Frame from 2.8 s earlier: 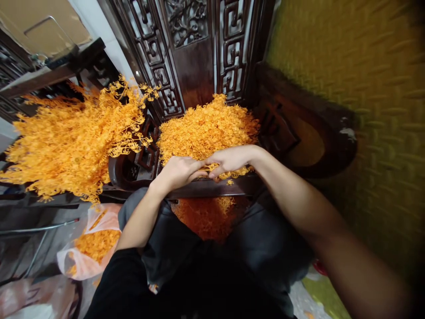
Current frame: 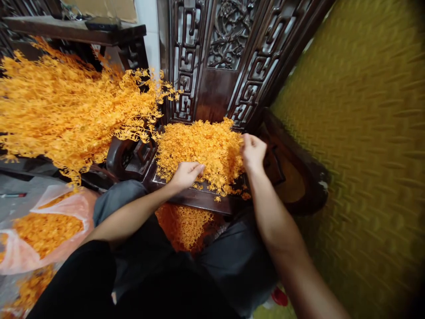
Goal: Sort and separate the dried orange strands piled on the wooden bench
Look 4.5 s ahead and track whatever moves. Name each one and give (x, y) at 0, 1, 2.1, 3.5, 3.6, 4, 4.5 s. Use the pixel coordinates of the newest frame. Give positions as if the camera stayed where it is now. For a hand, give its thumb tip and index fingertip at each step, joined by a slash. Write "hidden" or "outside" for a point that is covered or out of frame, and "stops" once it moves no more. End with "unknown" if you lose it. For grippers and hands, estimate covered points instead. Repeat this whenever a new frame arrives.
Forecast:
thin orange strand with florets: (222, 159) (220, 160) (216, 169) (204, 167) (213, 164) (207, 168) (214, 160)
left hand: (206, 164)/(201, 175) (202, 158)/(196, 169) (205, 163)/(199, 175) (210, 164)/(200, 173) (208, 165)/(198, 175) (202, 159)/(203, 166) (195, 160)/(192, 169)
right hand: (245, 134)/(238, 141) (248, 133)/(242, 139) (255, 129)/(252, 138) (206, 153)/(208, 155) (225, 144)/(225, 147) (211, 154)/(213, 161) (231, 146)/(237, 151)

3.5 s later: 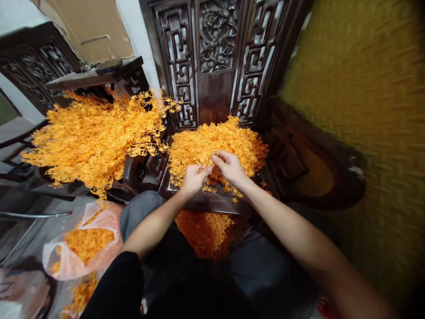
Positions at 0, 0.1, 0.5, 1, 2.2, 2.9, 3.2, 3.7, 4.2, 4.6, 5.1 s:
thin orange strand with florets: (211, 168) (220, 164) (213, 169) (220, 159) (218, 171) (216, 170) (221, 169) (220, 174) (223, 177) (198, 173) (212, 168)
left hand: (215, 164)/(208, 175) (213, 166)/(206, 176) (205, 161)/(208, 167) (198, 163)/(197, 172) (210, 174)/(202, 179) (207, 174)/(200, 180) (206, 174)/(204, 182) (207, 181)/(202, 187) (208, 183)/(203, 187) (200, 175)/(190, 178) (198, 168)/(194, 175)
right hand: (211, 154)/(215, 156) (230, 141)/(231, 144) (214, 155)/(219, 160) (238, 142)/(245, 146) unknown

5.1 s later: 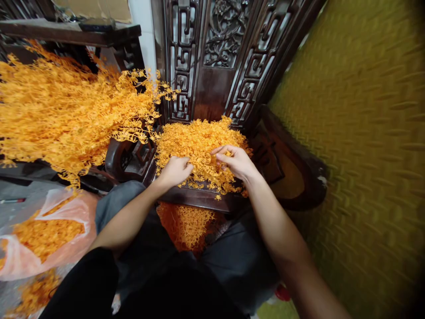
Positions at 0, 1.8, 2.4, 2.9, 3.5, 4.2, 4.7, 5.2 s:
thin orange strand with florets: (203, 166) (200, 161) (199, 166) (200, 166) (205, 167) (211, 166) (215, 163) (212, 166)
left hand: (189, 164)/(185, 171) (189, 154)/(188, 163) (181, 150)/(182, 148) (182, 157)/(184, 161) (199, 161)/(198, 168) (209, 163)/(207, 173) (206, 163)/(202, 173) (199, 166)/(197, 173)

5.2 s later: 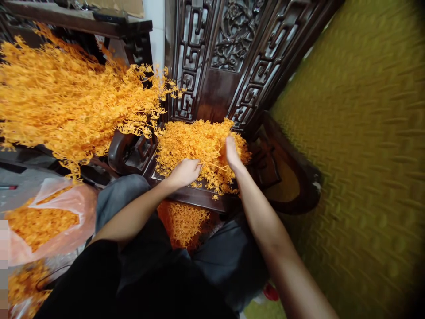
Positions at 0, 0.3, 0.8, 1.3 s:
thin orange strand with florets: (212, 166) (212, 161) (203, 166) (207, 161)
left hand: (200, 165)/(198, 171) (193, 165)/(191, 166) (192, 167)/(190, 168) (185, 164)/(185, 165)
right hand: (218, 141)/(218, 136) (228, 144)/(228, 137) (207, 169)/(201, 161) (229, 156)/(224, 158)

